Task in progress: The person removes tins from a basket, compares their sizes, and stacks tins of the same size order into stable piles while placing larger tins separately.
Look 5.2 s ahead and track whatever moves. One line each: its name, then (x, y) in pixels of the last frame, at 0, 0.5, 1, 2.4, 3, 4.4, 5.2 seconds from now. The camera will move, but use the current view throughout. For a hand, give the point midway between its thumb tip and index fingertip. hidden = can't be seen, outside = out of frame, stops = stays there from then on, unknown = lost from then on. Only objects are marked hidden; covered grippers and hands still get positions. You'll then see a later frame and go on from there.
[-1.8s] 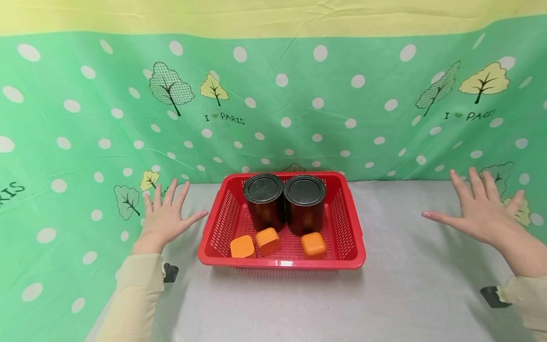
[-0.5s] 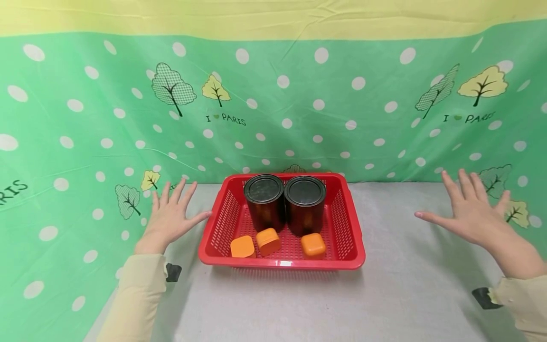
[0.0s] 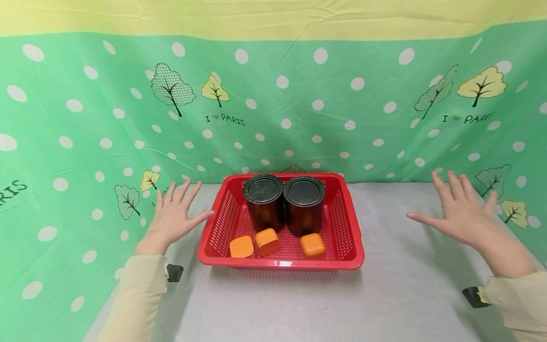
left hand: (200, 198) (204, 200) (208, 203) (211, 208) stops
right hand: (423, 192) (415, 193) (406, 194) (378, 190) (360, 186) (319, 173) (310, 186)

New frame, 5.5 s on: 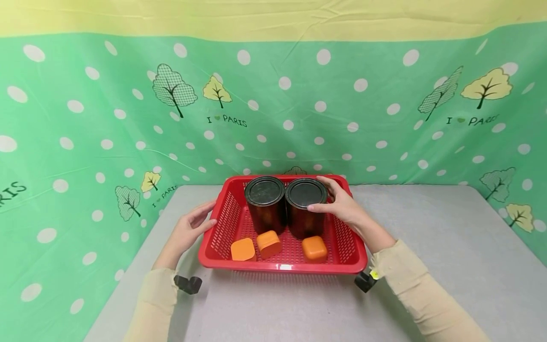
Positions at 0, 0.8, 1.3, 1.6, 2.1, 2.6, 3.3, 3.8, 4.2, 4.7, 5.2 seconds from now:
large black cylindrical tin: (307, 208) (307, 208) (307, 206) (311, 204) (323, 192) (359, 179) (393, 180) (401, 183) (407, 185) (412, 190) (412, 195)
right hand: (311, 191) (309, 194) (310, 192) (317, 187) (339, 174) (380, 165) (419, 169) (424, 170) (427, 172) (432, 176) (429, 181)

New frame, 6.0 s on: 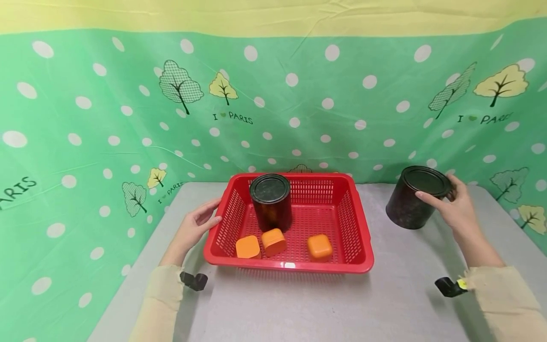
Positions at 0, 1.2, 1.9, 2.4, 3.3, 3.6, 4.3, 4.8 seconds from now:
right hand: (437, 182) (429, 172) (395, 178) (376, 181) (347, 179) (337, 179) (300, 175) (281, 177)

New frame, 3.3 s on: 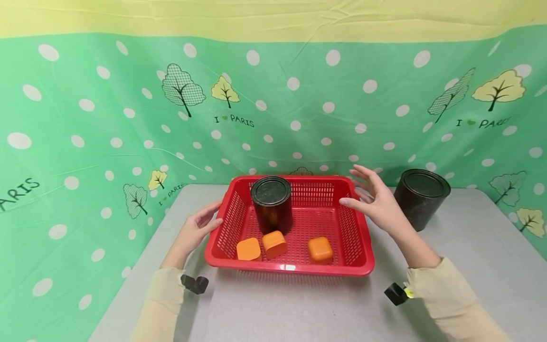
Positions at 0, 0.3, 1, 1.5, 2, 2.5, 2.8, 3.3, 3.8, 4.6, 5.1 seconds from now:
right hand: (347, 182) (337, 182) (301, 177) (282, 179) (275, 189) (274, 191) (275, 193) (273, 194) (273, 194) (274, 192) (276, 189)

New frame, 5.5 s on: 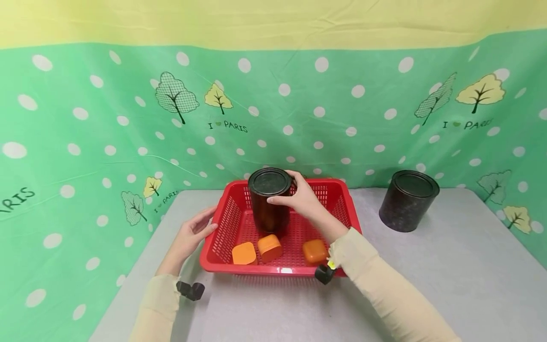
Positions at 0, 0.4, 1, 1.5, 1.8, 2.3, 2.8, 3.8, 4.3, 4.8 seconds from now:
large black cylindrical tin: (270, 200) (284, 196) (313, 192) (340, 194) (361, 197) (397, 203) (423, 214) (460, 220) (463, 221) (458, 221)
right hand: (274, 185) (289, 180) (325, 175) (357, 179) (382, 184) (422, 194) (449, 205) (482, 212) (480, 214) (474, 211)

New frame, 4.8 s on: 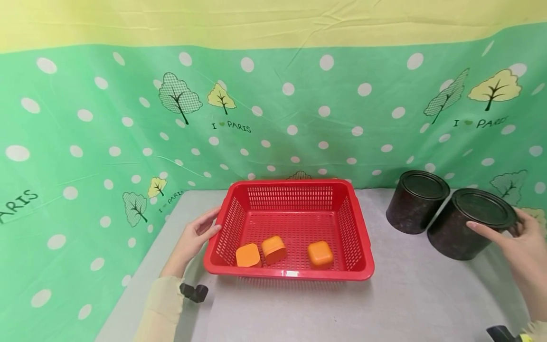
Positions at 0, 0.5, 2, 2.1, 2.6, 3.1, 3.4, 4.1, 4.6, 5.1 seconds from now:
right hand: (487, 214) (488, 214) (480, 199) (470, 197) (423, 192) (377, 175) (342, 163) (272, 177) (262, 230) (265, 242)

